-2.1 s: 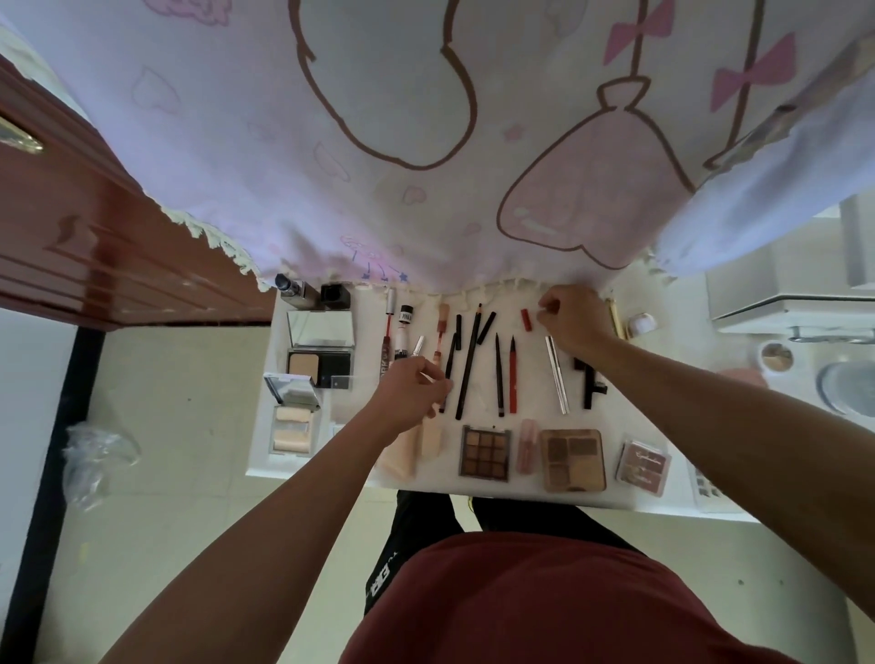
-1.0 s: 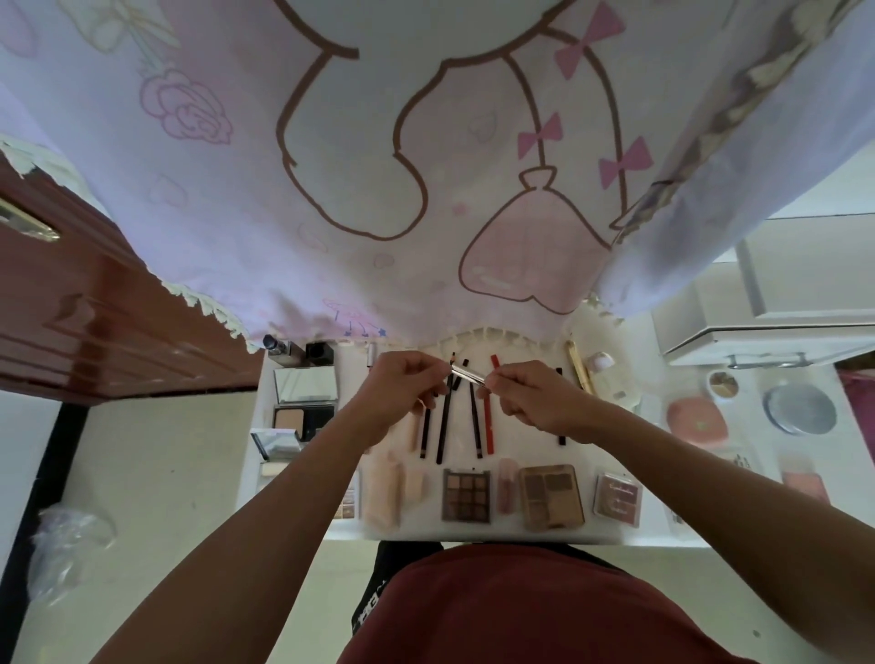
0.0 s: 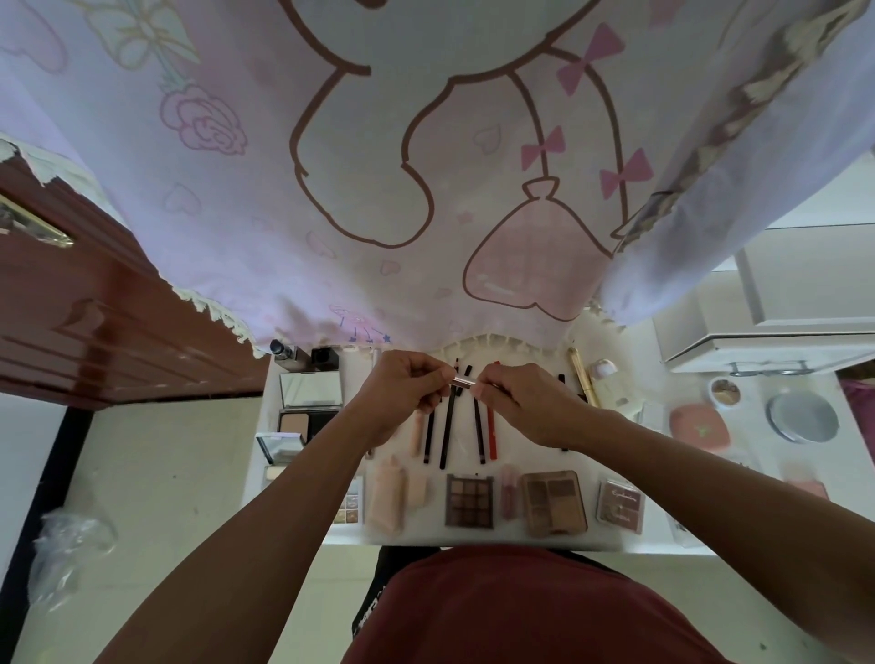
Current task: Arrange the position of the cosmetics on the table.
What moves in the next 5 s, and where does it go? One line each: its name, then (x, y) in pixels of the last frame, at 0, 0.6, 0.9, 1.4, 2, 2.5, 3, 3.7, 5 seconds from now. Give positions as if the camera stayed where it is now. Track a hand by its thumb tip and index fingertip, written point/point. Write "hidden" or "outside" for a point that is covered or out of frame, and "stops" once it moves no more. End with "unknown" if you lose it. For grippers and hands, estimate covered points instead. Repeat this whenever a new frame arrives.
slim silver mascara tube: (466, 382) (478, 380) (471, 376) (475, 383) (459, 387) (460, 387) (465, 384) (468, 376) (526, 431)
left hand: (449, 372)/(455, 378) (455, 377)/(457, 376) (452, 366)/(452, 380) (441, 368)/(444, 381) (435, 376)/(438, 388) (437, 376)/(440, 388) (441, 371)/(444, 382) (446, 364)/(447, 375) (520, 357)/(519, 354)
right hand: (475, 383)/(484, 398) (481, 389)/(485, 400) (484, 382)/(486, 395) (476, 390)/(483, 389) (475, 380)/(470, 408) (475, 395)/(476, 406) (475, 392)/(478, 394) (486, 386)/(490, 396) (525, 410)/(529, 415)

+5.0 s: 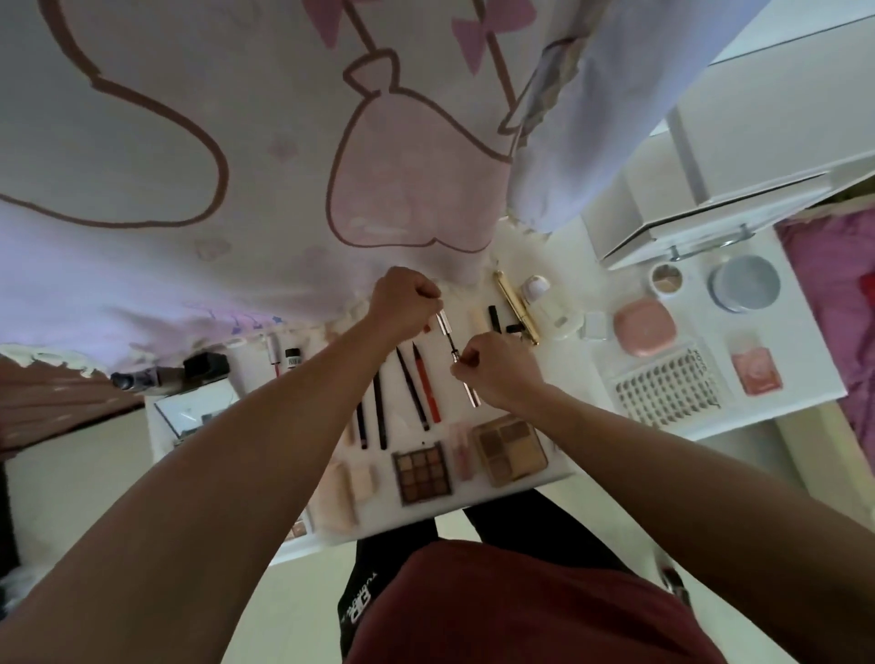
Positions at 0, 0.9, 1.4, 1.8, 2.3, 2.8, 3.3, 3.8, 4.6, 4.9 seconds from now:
small beige concealer bottle: hidden hidden hidden (403, 422) (451, 433) (525, 364) (509, 377) (491, 390) (493, 383) (479, 360)
small black concealer cap: hidden (478, 345) (464, 346) (425, 426) (485, 440) (552, 357) (540, 369) (523, 384) (510, 326) (481, 316)
left hand: (438, 304)/(438, 299) (414, 305)/(411, 300) (379, 338)/(377, 343) (385, 416)/(389, 417) (433, 427)/(437, 427) (511, 365)/(512, 367) (495, 384)/(494, 379) (473, 397)/(474, 394) (505, 404)/(486, 385) (488, 372)/(469, 360)
right hand: (458, 363)/(465, 366) (476, 342)/(491, 343) (458, 353)/(482, 356) (426, 440)/(429, 437) (489, 429)/(485, 454) (559, 366)/(551, 355) (535, 361)/(530, 373) (516, 370)/(514, 387) (517, 336)/(504, 325) (480, 316)/(484, 310)

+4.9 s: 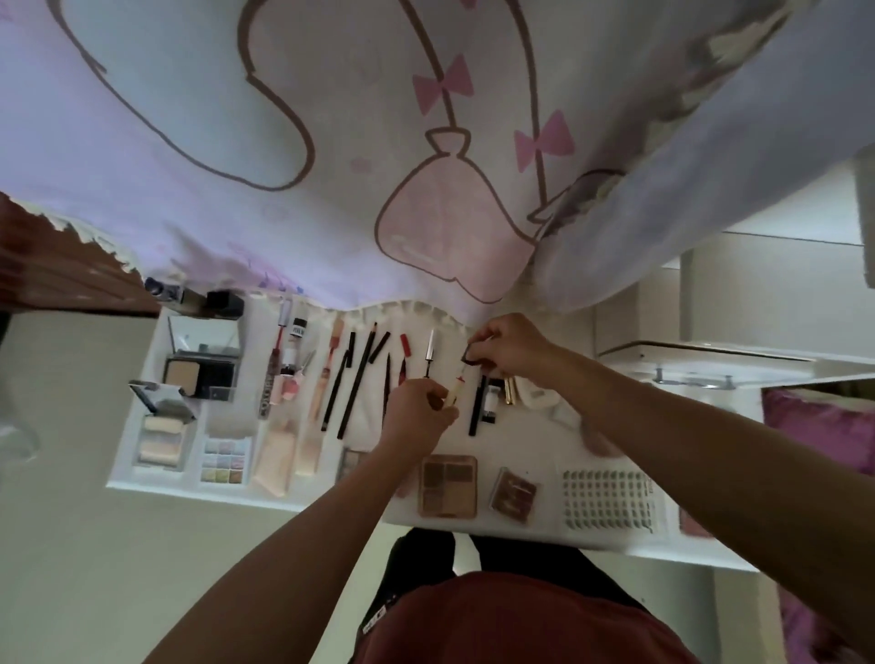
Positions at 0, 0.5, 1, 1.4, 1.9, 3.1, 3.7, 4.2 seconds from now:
small black concealer cap: (469, 357) (450, 354) stops
nine-pan brown eyeshadow palette: (353, 465) (353, 465) (353, 465) (353, 465) (353, 465) (329, 473) (266, 449) (191, 461)
left hand: (455, 407)/(444, 390) (442, 393)/(438, 388) (426, 400)/(417, 395) (351, 422)/(349, 409) (252, 489)/(252, 470) (231, 498)/(230, 491) (242, 433)/(238, 424) (145, 457)/(200, 393)
right hand: (468, 356)/(473, 353) (444, 349)/(450, 349) (463, 340)/(472, 344) (460, 382)/(465, 391) (336, 481)/(344, 462) (306, 503)/(337, 446) (249, 498)/(286, 407) (212, 497)/(197, 462)

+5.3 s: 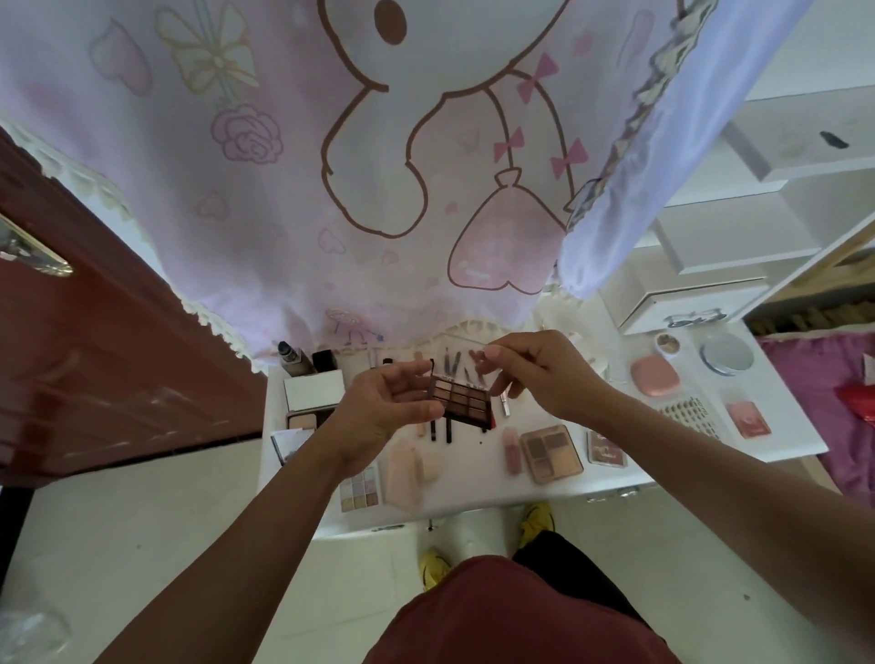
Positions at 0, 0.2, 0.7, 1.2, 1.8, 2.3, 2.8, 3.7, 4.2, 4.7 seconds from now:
nine-pan brown eyeshadow palette: (461, 401) (466, 427) (470, 476) stops
pink lip gloss tube: (513, 459) (513, 459) (513, 459) (513, 459) (513, 459) (485, 416) (456, 393) stops
pink lip gloss cap with applicator: (510, 437) (510, 437) (510, 437) (510, 437) (510, 437) (503, 397) (482, 389) (476, 395) (480, 398) (483, 398)
left hand: (437, 414)/(433, 369) (446, 448)/(440, 408) (469, 500)/(461, 487) (467, 494)/(460, 501) (439, 476)/(438, 470) (441, 428)/(438, 422) (449, 393)/(450, 387) (437, 390)/(439, 386) stops
right hand: (491, 351)/(479, 364) (493, 370)/(485, 382) (475, 427)/(473, 433) (466, 419)/(469, 427) (503, 438)/(526, 438) (491, 402)/(488, 414) (473, 386)/(472, 391) (470, 389)/(469, 390) (478, 386)/(475, 401) (482, 401)/(480, 392)

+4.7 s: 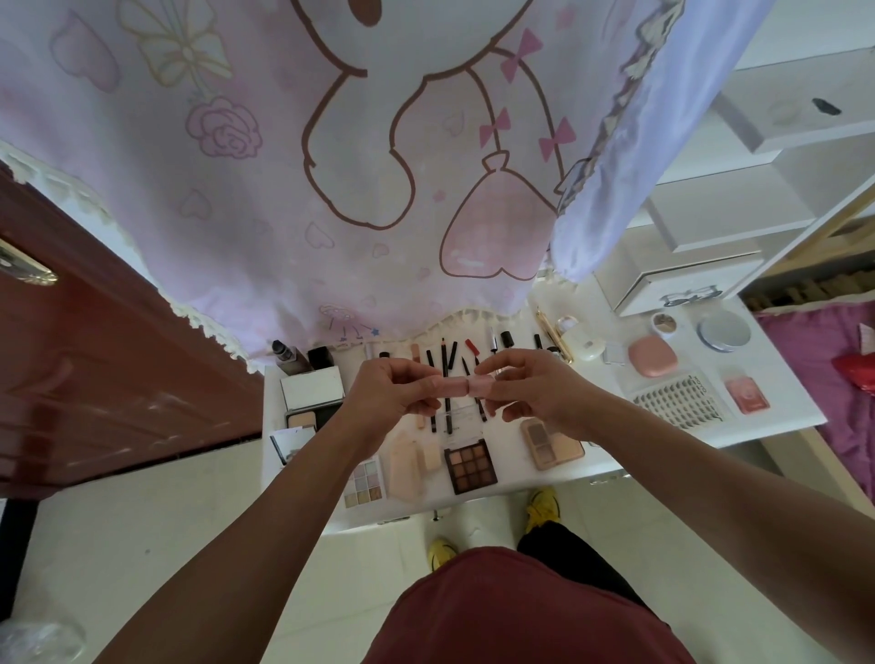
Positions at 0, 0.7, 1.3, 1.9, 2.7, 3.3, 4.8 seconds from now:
pink lip gloss tube: (453, 387) (451, 392) (447, 397) (447, 396) (450, 395) (450, 398) (490, 406)
pink lip gloss cap with applicator: (480, 386) (477, 392) (474, 395) (477, 393) (479, 394) (480, 397) (516, 390)
left hand: (438, 383)/(439, 378) (436, 386)/(436, 380) (432, 392)/(433, 387) (437, 392)/(434, 387) (442, 390)/(436, 386) (442, 394)/(438, 389) (479, 415)/(474, 405)
right hand: (479, 389)/(476, 380) (473, 381)/(470, 393) (469, 392)/(468, 391) (473, 376)/(472, 395) (470, 391)/(471, 392) (473, 385)/(471, 396) (513, 389)/(509, 391)

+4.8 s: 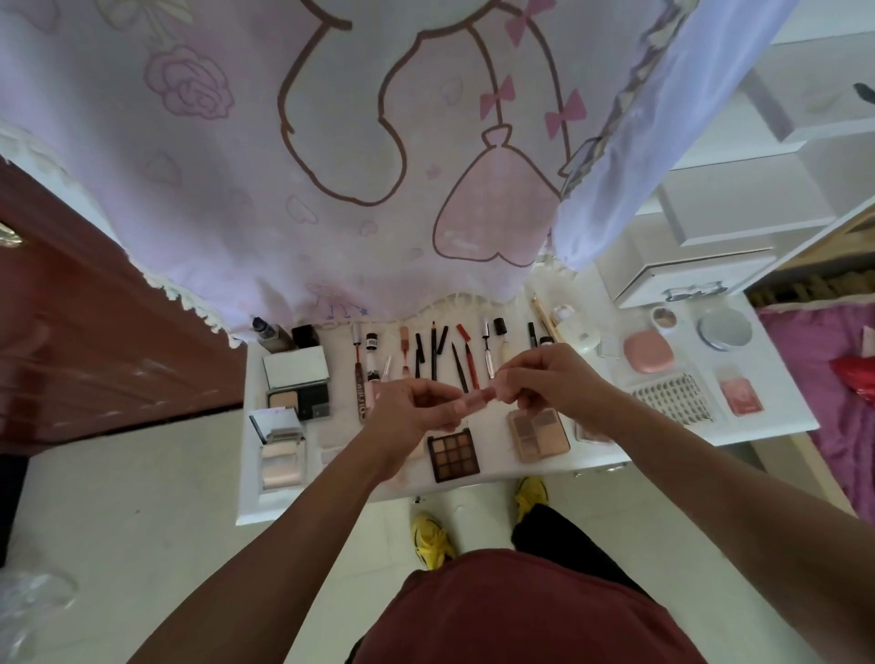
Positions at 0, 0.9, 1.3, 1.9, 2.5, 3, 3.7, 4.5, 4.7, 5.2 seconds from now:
pink lip gloss tube: (474, 401) (522, 372) (524, 396) (502, 436) (498, 440) (487, 428) stops
pink lip gloss cap with applicator: (503, 386) (530, 352) (531, 371) (501, 406) (518, 369) (519, 368) (492, 403) (482, 408) stops
left hand: (463, 410)/(459, 398) (527, 390)/(523, 377) (531, 419)/(523, 408) (504, 437)/(501, 449) (500, 430)/(499, 445) (488, 421)/(484, 436) (493, 437)/(484, 440) (494, 443)/(474, 445) (490, 457)/(477, 461) (526, 448)/(521, 452)
right hand: (500, 384)/(496, 386) (525, 348)/(522, 348) (528, 369)/(521, 366) (501, 405)/(494, 403) (516, 369)/(513, 366) (521, 367)/(513, 372) (489, 406)/(485, 402) (498, 401)/(478, 388) (521, 382)/(510, 372) (570, 450)/(536, 408)

